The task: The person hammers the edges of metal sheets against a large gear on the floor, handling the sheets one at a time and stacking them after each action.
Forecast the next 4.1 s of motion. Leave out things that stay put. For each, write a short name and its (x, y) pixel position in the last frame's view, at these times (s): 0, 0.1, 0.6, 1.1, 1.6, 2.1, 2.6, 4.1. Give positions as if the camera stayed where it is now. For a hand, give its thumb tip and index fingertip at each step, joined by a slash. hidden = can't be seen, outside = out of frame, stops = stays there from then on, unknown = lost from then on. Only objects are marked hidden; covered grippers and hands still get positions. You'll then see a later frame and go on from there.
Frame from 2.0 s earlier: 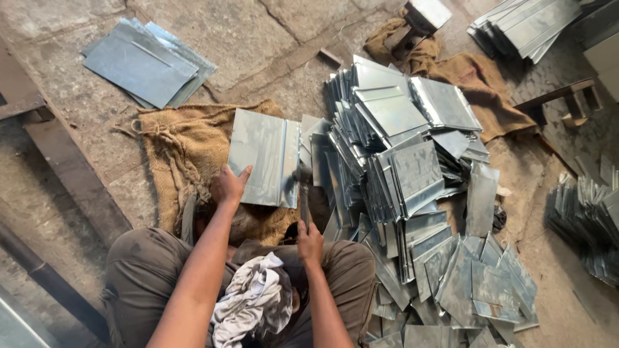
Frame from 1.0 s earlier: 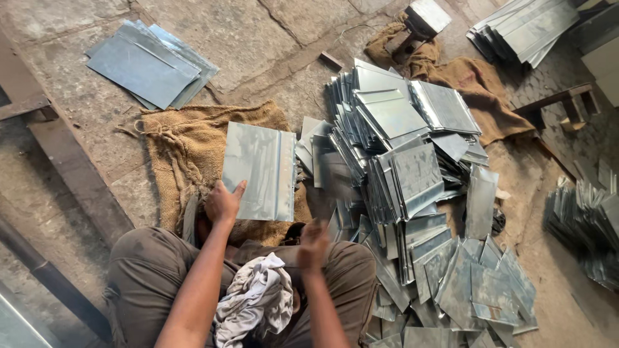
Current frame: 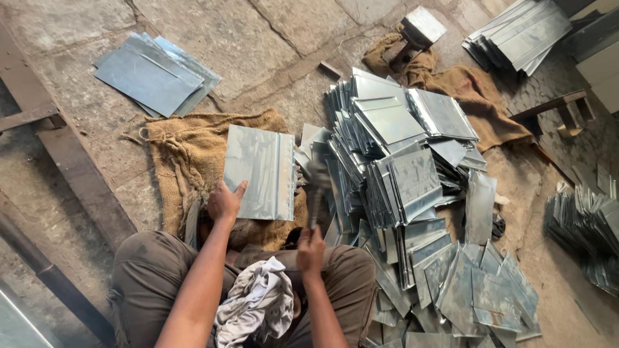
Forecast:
metal hammer: (315, 193) (300, 198) (361, 193) (398, 186) (348, 175) (313, 198) (320, 191) (342, 181)
galvanized metal sheet with folded edge: (258, 173) (258, 174) (259, 178) (261, 180) (261, 182) (262, 189) (259, 187) (261, 199)
left hand: (247, 185)/(225, 192) (246, 185)/(225, 193) (247, 190)/(226, 198) (248, 191)/(226, 197) (249, 194)/(227, 200) (247, 197)/(224, 199) (245, 199)/(222, 204) (245, 206)/(222, 208)
right hand: (305, 228)/(303, 236) (303, 226)/(302, 234) (327, 219)/(318, 222) (348, 221)/(337, 218) (333, 219)/(321, 227) (306, 222)/(300, 232) (309, 219)/(303, 218) (325, 221)/(317, 230)

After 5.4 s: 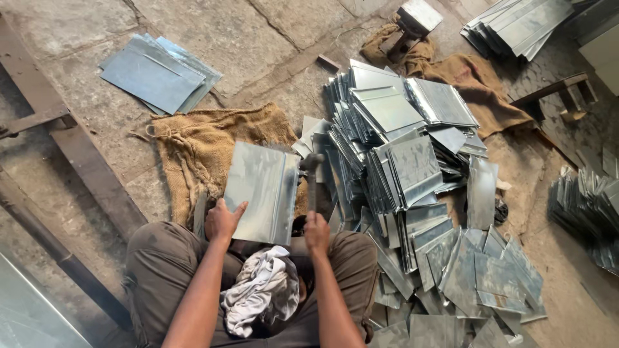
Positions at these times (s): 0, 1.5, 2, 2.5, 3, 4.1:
metal hammer: (311, 180) (343, 164) (353, 175) (340, 179) (335, 176) (309, 186)
right hand: (312, 209)/(310, 216) (325, 207)/(320, 213) (328, 215)/(324, 217) (324, 221)/(319, 226) (323, 217)/(318, 219) (308, 217)/(308, 220)

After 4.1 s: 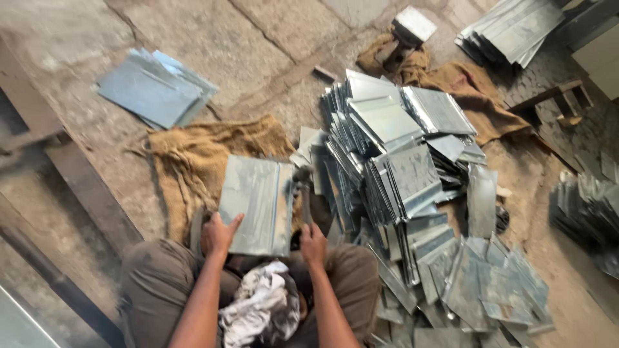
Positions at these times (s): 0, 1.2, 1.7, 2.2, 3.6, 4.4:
metal hammer: (305, 193) (336, 184) (338, 187) (309, 186) (308, 193) (303, 205)
galvanized metal sheet with folded edge: (255, 206) (259, 209) (260, 179) (259, 169) (262, 157) (259, 160)
left hand: (245, 218)/(220, 221) (246, 219)/(222, 221) (247, 189)/(226, 199) (248, 180)/(227, 190) (250, 170)/(230, 179) (249, 170)/(227, 179)
right hand: (306, 225)/(306, 227) (329, 224)/(326, 226) (324, 224)/(321, 218) (309, 219)/(309, 212) (310, 226)/(313, 217) (307, 234)/(303, 242)

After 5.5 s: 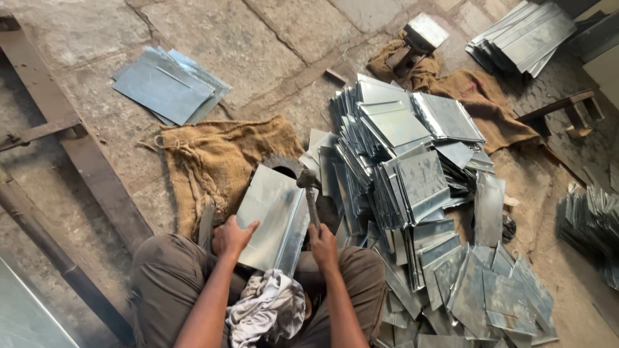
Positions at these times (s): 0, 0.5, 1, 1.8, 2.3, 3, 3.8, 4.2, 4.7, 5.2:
metal hammer: (310, 195) (530, 236) (425, 171) (505, 171) (376, 171) (416, 166) (507, 193) (326, 189) (360, 201) (440, 190)
galvanized metal sheet with folded edge: (274, 219) (277, 217) (277, 216) (275, 212) (276, 214) (280, 210) stops
left hand: (258, 223)/(236, 220) (261, 222)/(239, 222) (260, 220)/(238, 218) (261, 219)/(238, 217) (261, 217)/(239, 218) (263, 211)/(241, 214) (262, 207)/(240, 207) (265, 206)/(242, 205) (264, 209)/(243, 209) (264, 210)/(243, 213)
right hand: (312, 223)/(313, 227) (478, 227)/(454, 198) (399, 202)/(386, 210) (394, 193)/(381, 193) (356, 211)/(352, 213) (372, 219)/(368, 217) (437, 208)/(426, 198) (322, 220)/(320, 227) (333, 213)/(326, 222) (365, 207)/(358, 208)

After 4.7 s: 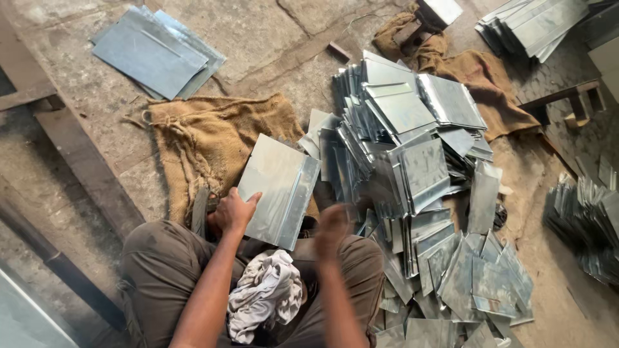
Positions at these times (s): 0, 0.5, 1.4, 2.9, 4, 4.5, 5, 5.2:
metal hammer: (363, 195) (451, 193) (323, 170) (330, 176) (473, 222) (478, 193) (417, 157) (473, 207)
galvanized metal sheet with folded edge: (276, 191) (274, 194) (275, 199) (278, 129) (276, 127) stops
left hand: (260, 196)/(236, 195) (260, 198)/(237, 199) (260, 202)/(237, 203) (273, 139)/(259, 122) (269, 138)/(258, 122) stops
right hand: (334, 207)/(326, 215) (372, 206)/(362, 206) (317, 214)/(317, 204) (331, 212)/(323, 219) (368, 201)/(353, 193) (385, 198)/(375, 196) (369, 199)/(364, 197) (386, 201)/(371, 201)

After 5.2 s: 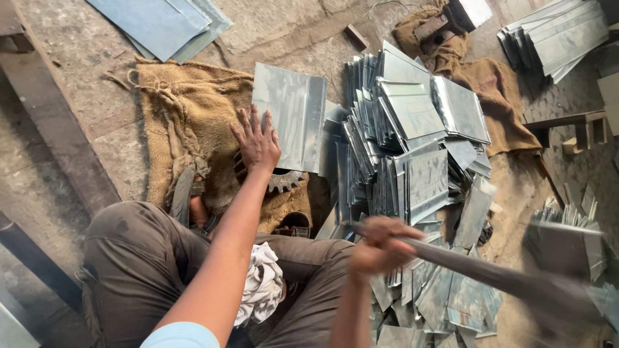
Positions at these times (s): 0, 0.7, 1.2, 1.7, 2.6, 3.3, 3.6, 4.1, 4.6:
metal hammer: (503, 280) (515, 313) (545, 269) (359, 189) (397, 219) (312, 194) (369, 209) (310, 201) (531, 328)
galvanized metal sheet with folded edge: (287, 118) (288, 126) (292, 128) (296, 127) (290, 123) (292, 125) (295, 123) (291, 124) (291, 126)
right hand: (402, 246)/(384, 239) (404, 252)/(389, 241) (437, 265)/(421, 249) (341, 231)/(336, 232) (351, 234)/(343, 224) (307, 226)/(306, 230) (335, 240)/(332, 233) (302, 234)/(301, 240) (445, 287)/(435, 262)

